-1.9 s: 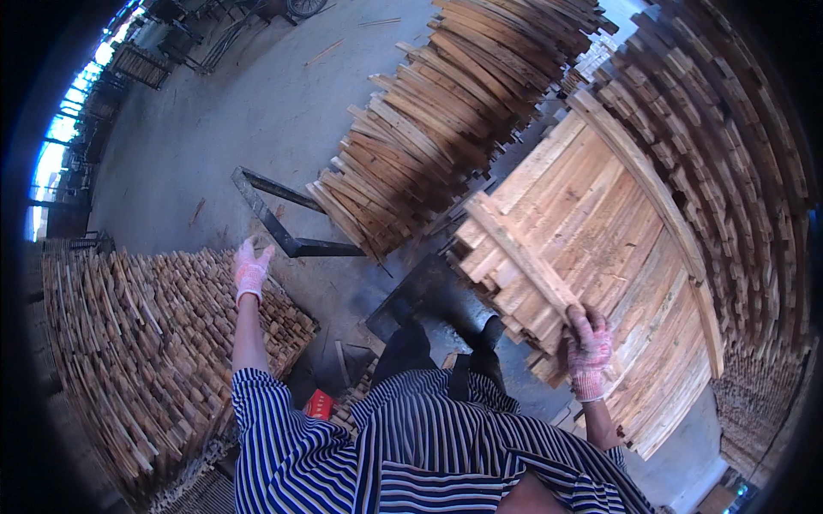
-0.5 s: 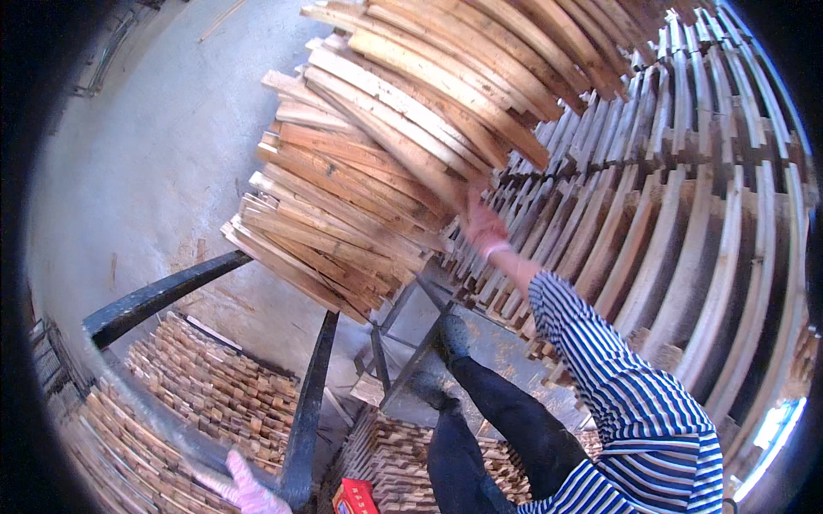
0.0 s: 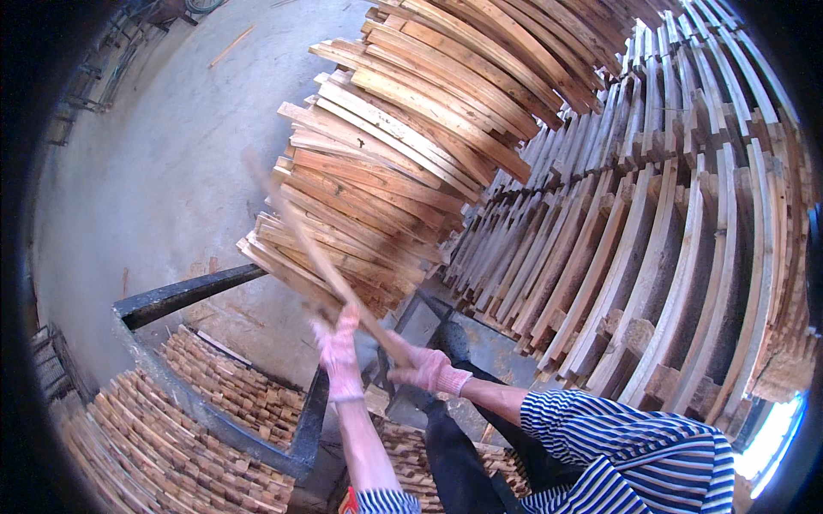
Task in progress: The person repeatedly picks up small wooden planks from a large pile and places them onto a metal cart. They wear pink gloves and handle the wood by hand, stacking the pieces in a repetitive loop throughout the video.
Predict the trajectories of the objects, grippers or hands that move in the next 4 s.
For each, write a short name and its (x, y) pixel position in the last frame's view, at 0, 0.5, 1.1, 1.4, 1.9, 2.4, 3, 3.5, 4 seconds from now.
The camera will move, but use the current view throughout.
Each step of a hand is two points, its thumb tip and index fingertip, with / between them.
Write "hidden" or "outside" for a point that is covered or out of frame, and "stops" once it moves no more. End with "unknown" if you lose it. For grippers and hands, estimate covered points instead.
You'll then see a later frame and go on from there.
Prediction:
small bundle of wooden planks: (328, 267) (369, 333) (355, 320) (354, 321) (355, 321) (356, 327) (475, 446) hidden hidden
left hand: (352, 318)/(319, 306) (392, 342)/(396, 340) (365, 324)/(371, 319) (364, 325)/(370, 321) (372, 327)/(371, 321) (371, 338)/(371, 326) (496, 475)/(494, 424) unknown
right hand: (392, 370)/(390, 328) (447, 209)/(461, 177) (411, 335)/(411, 310) (442, 221)/(467, 184) (431, 242)/(446, 217) (393, 296)/(395, 280) outside/(571, 474) unknown

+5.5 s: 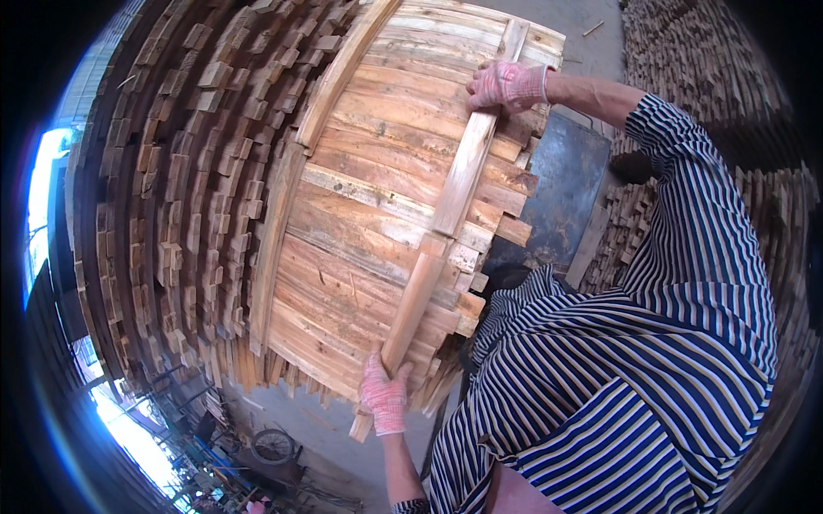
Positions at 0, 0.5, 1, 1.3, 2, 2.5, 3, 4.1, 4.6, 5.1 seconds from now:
small bundle of wooden planks: (473, 141) (474, 116) (487, 119) (489, 116) (491, 106) (492, 108) (477, 152) (477, 152) hidden hidden
thin wooden plank: (401, 332) (399, 334) (403, 323) (405, 316) (376, 292) (360, 213) (478, 72) (456, 68) stops
left hand: (408, 370)/(377, 348) (405, 363)/(376, 342) (409, 346)/(382, 324) (410, 344)/(383, 322) (397, 329)/(361, 306) (345, 185)/(373, 190) (433, 183)/(451, 158) (448, 448)/(463, 451) (473, 434)/(485, 447) (408, 430)/(402, 443)
right hand: (501, 107)/(472, 110) (485, 100)/(469, 100) (503, 99)/(486, 100) (508, 96)/(487, 97) (512, 86)/(486, 85) (494, 106)/(461, 86) (466, 87)/(444, 53) outside outside (336, 324)/(338, 305)

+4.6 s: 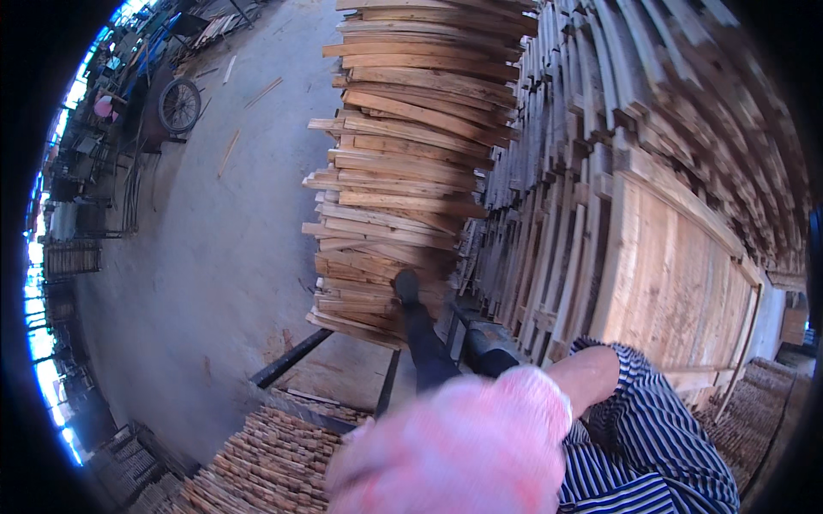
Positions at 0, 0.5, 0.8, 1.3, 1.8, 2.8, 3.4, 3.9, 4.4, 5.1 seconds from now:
bundle of wide wooden planks: (392, 206) (392, 206) (385, 187) (391, 228) (397, 249) (392, 239) (437, 268) (461, 252) (438, 254) outside
left hand: (369, 416)/(350, 432) (360, 347)/(330, 343) (394, 215)/(391, 221) (381, 224)/(393, 224) (387, 252)/(392, 248) (380, 228)/(389, 232) (401, 234)/(423, 238) (405, 191)/(435, 205) (403, 187)/(428, 193) (694, 210)/(684, 127)
right hand: outside/(340, 489) (466, 195)/(482, 193) (460, 177)/(464, 174) (440, 231)/(470, 232) (414, 226)/(417, 226) (413, 241)/(417, 228) (431, 239)/(436, 229) (431, 203)/(435, 212) (433, 199)/(454, 175) (756, 269)/(780, 172)

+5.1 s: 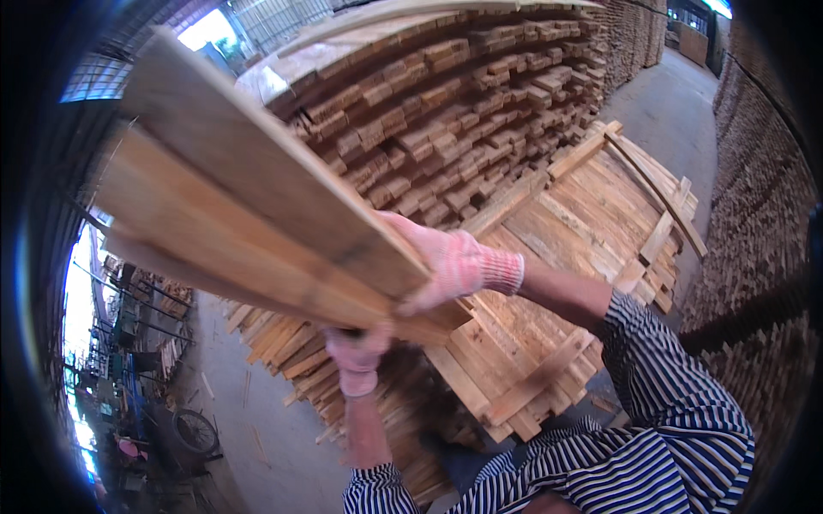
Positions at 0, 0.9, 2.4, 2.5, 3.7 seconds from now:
bundle of wide wooden planks: (276, 218) (624, 230) hidden hidden hidden
bunch of narrow wooden planks: hidden hidden (383, 407) (385, 405) (373, 423)
left hand: (383, 320)/(334, 295) (619, 214)/(613, 220) (378, 411)/(398, 414) (377, 408)/(397, 412) (383, 435)/(390, 432)
right hand: (402, 322)/(367, 222) (631, 214)/(617, 209) (415, 365)/(427, 352) (418, 360)/(432, 349) (406, 419)/(410, 406)

